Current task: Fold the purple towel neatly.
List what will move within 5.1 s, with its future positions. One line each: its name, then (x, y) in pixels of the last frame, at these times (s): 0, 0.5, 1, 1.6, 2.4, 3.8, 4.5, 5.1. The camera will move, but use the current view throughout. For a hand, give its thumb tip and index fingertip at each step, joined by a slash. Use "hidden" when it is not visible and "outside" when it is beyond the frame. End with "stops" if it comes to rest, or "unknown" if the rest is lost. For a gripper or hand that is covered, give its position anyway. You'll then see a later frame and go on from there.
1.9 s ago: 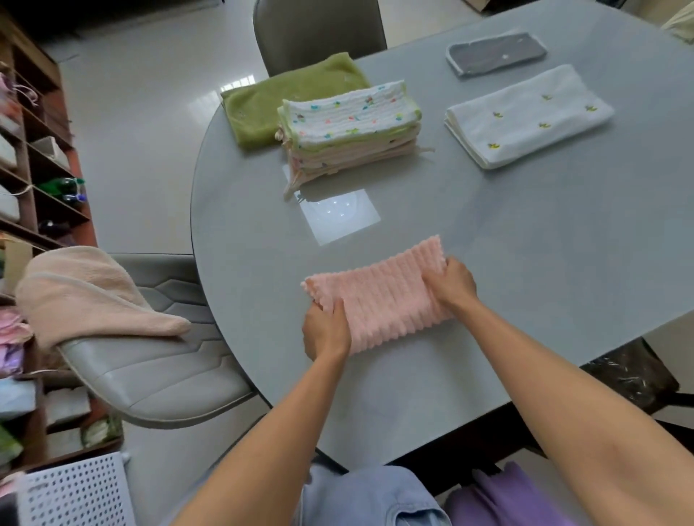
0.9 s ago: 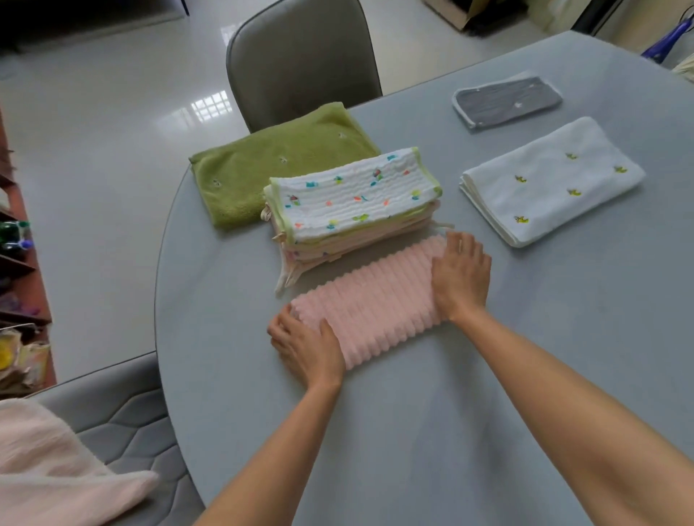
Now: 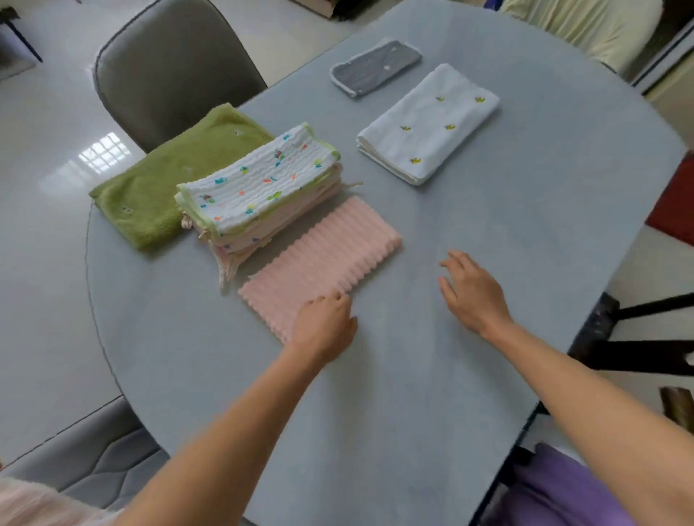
purple towel: (558, 493) (558, 493) (563, 510) (569, 485) (389, 405) (340, 367) (362, 383) (416, 355)
left hand: (354, 310)/(346, 305) outside/(573, 517) outside outside outside/(267, 499) (332, 521)/(320, 490) (458, 342)/(449, 319) (528, 316)/(532, 267)
right hand: (442, 277)/(444, 266) outside/(682, 511) outside outside (465, 501)/(505, 499) (503, 443)/(478, 420) (523, 340)/(546, 331) (637, 322)/(620, 307)

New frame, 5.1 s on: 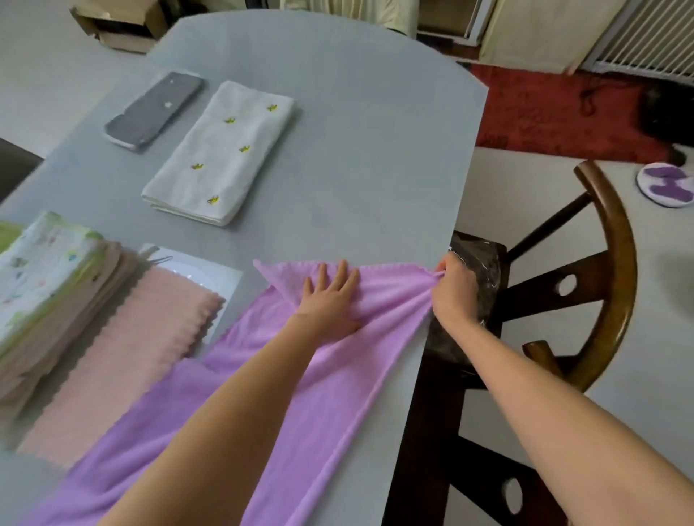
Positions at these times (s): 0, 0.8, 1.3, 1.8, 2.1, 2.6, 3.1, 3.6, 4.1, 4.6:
purple towel: (304, 390) (310, 362) (319, 351) (280, 374) (280, 374) (260, 398) (259, 406) (271, 408) (273, 410) outside
left hand: (364, 319)/(355, 266) (315, 226)/(323, 224) (353, 250)/(339, 216) (251, 331)/(257, 319) (77, 495)/(90, 476) outside outside outside outside outside
right hand: (458, 285)/(439, 276) (423, 259)/(417, 260) (403, 272)/(413, 239) (323, 345)/(328, 345) (208, 512)/(220, 502) outside outside outside outside outside

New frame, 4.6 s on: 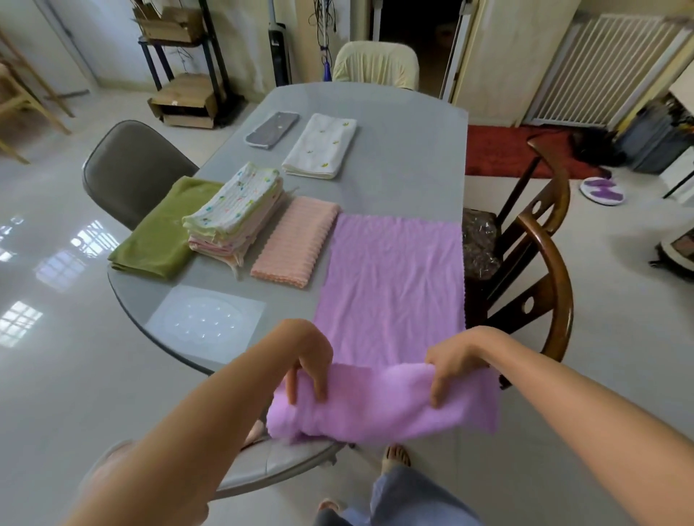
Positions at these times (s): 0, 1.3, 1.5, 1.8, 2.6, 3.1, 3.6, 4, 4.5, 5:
purple towel: (390, 325) (397, 298) (398, 296) (395, 289) (392, 287) (398, 290) (400, 284) (398, 282) (390, 262) (396, 266)
left hand: (323, 399)/(309, 384) (367, 217)/(359, 220) (352, 220)/(345, 221) (345, 207)/(343, 212) (355, 214)/(355, 207) (414, 221)/(413, 220) (411, 213)/(413, 212) (405, 224)/(409, 214) (436, 279)/(437, 264) (447, 307)/(445, 282)
right hand: (429, 404)/(434, 390) (411, 223)/(410, 221) (399, 225)/(402, 227) (398, 208)/(403, 212) (399, 211)/(407, 209) (447, 229)/(445, 226) (458, 215)/(458, 215) (457, 217)/(465, 216) (468, 282)/(465, 292) (463, 331)/(465, 324)

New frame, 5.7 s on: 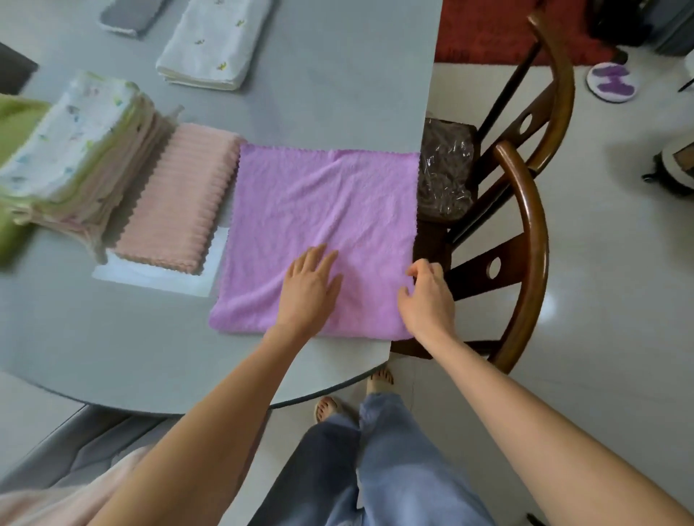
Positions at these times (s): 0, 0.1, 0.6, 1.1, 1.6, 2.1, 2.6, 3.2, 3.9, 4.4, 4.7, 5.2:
purple towel: (320, 239) (322, 241) (320, 243) (312, 236) (306, 255) (318, 251) (317, 248) (305, 238) (299, 237) (300, 233) (305, 294) (310, 282)
left hand: (341, 273)/(334, 249) (270, 274)/(259, 259) (209, 303)/(203, 316) (191, 323)/(194, 329) (257, 263)/(265, 253) (287, 191)/(258, 168) (282, 179)/(256, 159) (269, 282)/(253, 250) (258, 332)/(263, 321) (249, 315)/(263, 311) (264, 373)/(265, 350) (248, 278)/(251, 278)
right hand: (404, 286)/(408, 273) (356, 262)/(353, 251) (226, 244)/(222, 241) (230, 239)/(219, 240) (303, 222)/(304, 205) (320, 210)/(330, 184) (339, 180)/(356, 155) (329, 290)/(332, 257) (373, 339)/(358, 321) (373, 301)/(363, 301) (392, 342)/(382, 343) (413, 254)/(402, 259)

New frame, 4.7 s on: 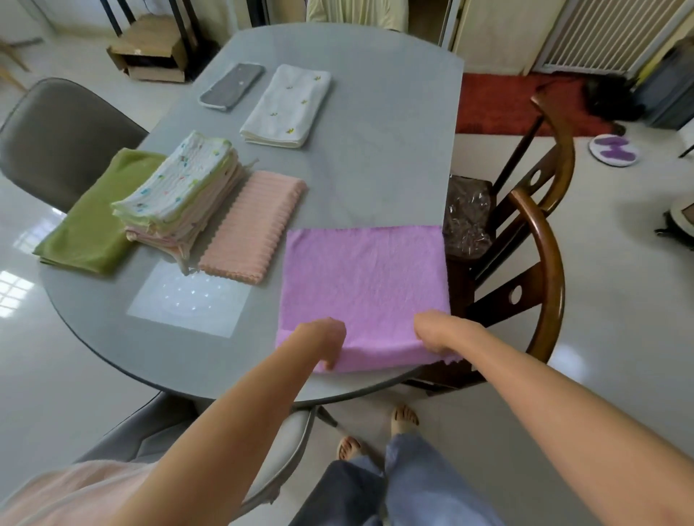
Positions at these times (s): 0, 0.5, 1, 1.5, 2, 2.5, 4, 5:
purple towel: (367, 295) (372, 286) (371, 273) (375, 269) (369, 273) (362, 270) (364, 261) (365, 269)
left hand: (328, 359)/(328, 343) (323, 277)/(323, 280) (318, 243)/(319, 248) (332, 230)/(327, 236) (312, 263)/(311, 272) (310, 237)/(304, 238) (415, 221)/(418, 221) (371, 267)/(358, 242)
right hand: (440, 343)/(432, 341) (461, 266)/(450, 271) (418, 234)/(412, 233) (431, 228)/(423, 229) (374, 256)/(359, 248) (360, 238)/(360, 236) (430, 238)/(439, 220) (385, 265)/(385, 242)

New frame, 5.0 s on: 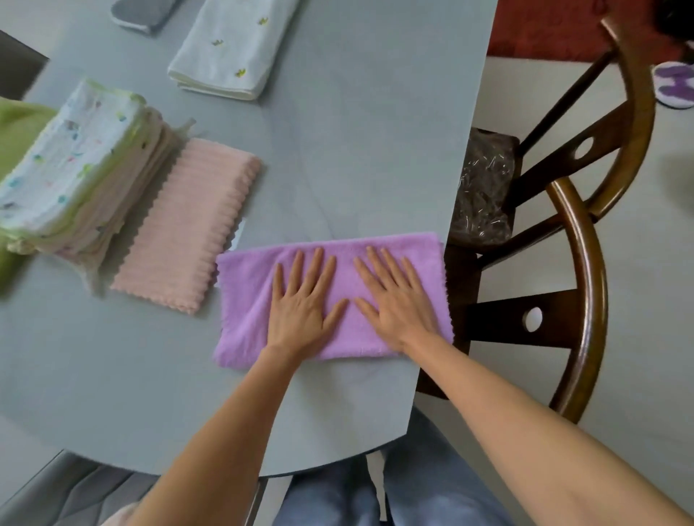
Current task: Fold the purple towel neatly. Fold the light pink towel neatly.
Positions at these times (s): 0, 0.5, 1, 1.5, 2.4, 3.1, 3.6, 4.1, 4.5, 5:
purple towel: (334, 300) (338, 301) (350, 285) (349, 276) (341, 282) (301, 273) (289, 266) (302, 254) stops
left hand: (342, 300)/(327, 261) (312, 265)/(300, 256) (297, 279)/(270, 271) (232, 283)/(223, 288) (257, 311)/(224, 333) (235, 312)/(224, 327) (231, 334)/(207, 354) (239, 327)/(223, 314) outside outside
right hand: (360, 297)/(364, 260) (407, 275)/(441, 275) (394, 216)/(382, 190) (306, 260)/(296, 256) (376, 229)/(422, 201) (322, 182)/(322, 172) (300, 194)/(300, 160) (271, 243)/(264, 220) (52, 432)/(63, 425) outside

